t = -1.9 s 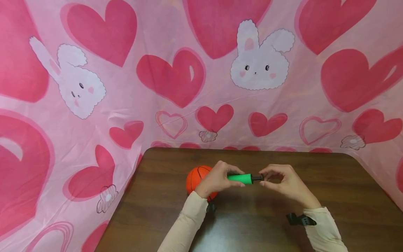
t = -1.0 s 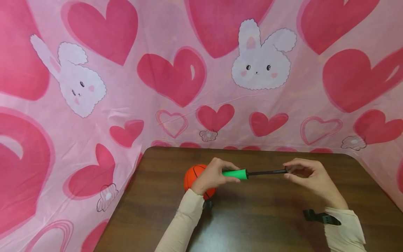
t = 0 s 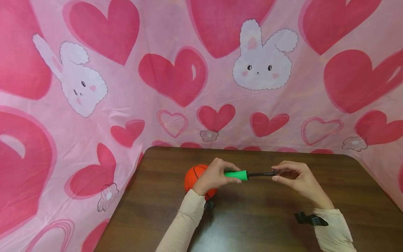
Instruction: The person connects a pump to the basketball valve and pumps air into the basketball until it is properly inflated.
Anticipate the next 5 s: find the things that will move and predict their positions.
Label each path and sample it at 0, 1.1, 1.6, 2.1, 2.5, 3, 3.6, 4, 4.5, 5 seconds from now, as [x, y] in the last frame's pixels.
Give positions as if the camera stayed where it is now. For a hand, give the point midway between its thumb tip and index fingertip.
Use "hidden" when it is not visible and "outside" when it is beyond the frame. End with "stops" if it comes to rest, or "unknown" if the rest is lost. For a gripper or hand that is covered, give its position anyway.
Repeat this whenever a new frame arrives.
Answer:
right hand: [274, 176] [259, 180] [261, 180] [280, 175] [288, 175] [285, 174] [264, 179] [259, 181] [259, 181] [269, 178]

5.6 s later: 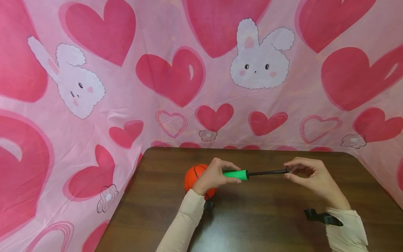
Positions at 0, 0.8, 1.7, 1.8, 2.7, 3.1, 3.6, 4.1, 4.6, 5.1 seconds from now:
right hand: [288, 173] [285, 173] [261, 178] [259, 179] [259, 179] [269, 177] [285, 173] [285, 172] [280, 173] [262, 177]

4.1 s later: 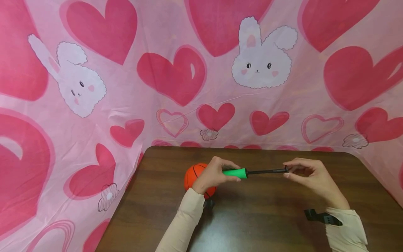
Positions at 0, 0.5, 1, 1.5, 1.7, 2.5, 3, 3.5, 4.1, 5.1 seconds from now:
right hand: [286, 172] [281, 173] [263, 177] [257, 178] [258, 178] [276, 173] [286, 172] [284, 173] [264, 173] [254, 173]

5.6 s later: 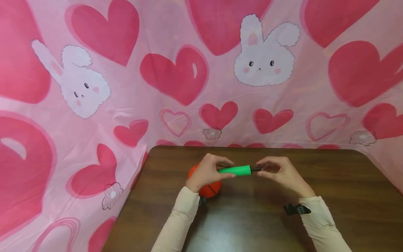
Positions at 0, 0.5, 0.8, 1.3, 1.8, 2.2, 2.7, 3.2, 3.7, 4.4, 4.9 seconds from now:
small orange basketball: [205, 180] [207, 181] [208, 181] [207, 182] [208, 182] [208, 183] [208, 183] [210, 183] stops
green hand pump with black plunger: [239, 171] [242, 170] [242, 171] [242, 172] [242, 174] [238, 174] [238, 174] [239, 175] [242, 176] [244, 177] [246, 177]
left hand: [235, 172] [220, 174] [218, 175] [218, 175] [220, 176] [220, 177] [220, 177] [221, 177] [222, 179] stops
right hand: [258, 171] [263, 169] [262, 171] [261, 175] [245, 170] [223, 176] [224, 177] [227, 178] [230, 180] [233, 181] [235, 181]

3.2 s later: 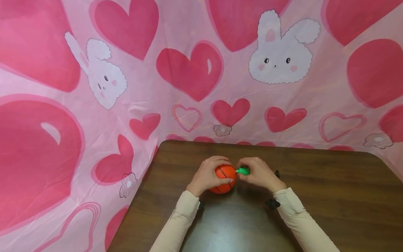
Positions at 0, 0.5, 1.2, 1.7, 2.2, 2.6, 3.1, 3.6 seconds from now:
green hand pump with black plunger: [250, 172] [253, 173] [255, 174] [257, 174] [268, 174] [291, 173] [289, 179] [288, 180]
right hand: [238, 175] [241, 176] [244, 177] [246, 178] [258, 175] [280, 175] [279, 181] [276, 183]

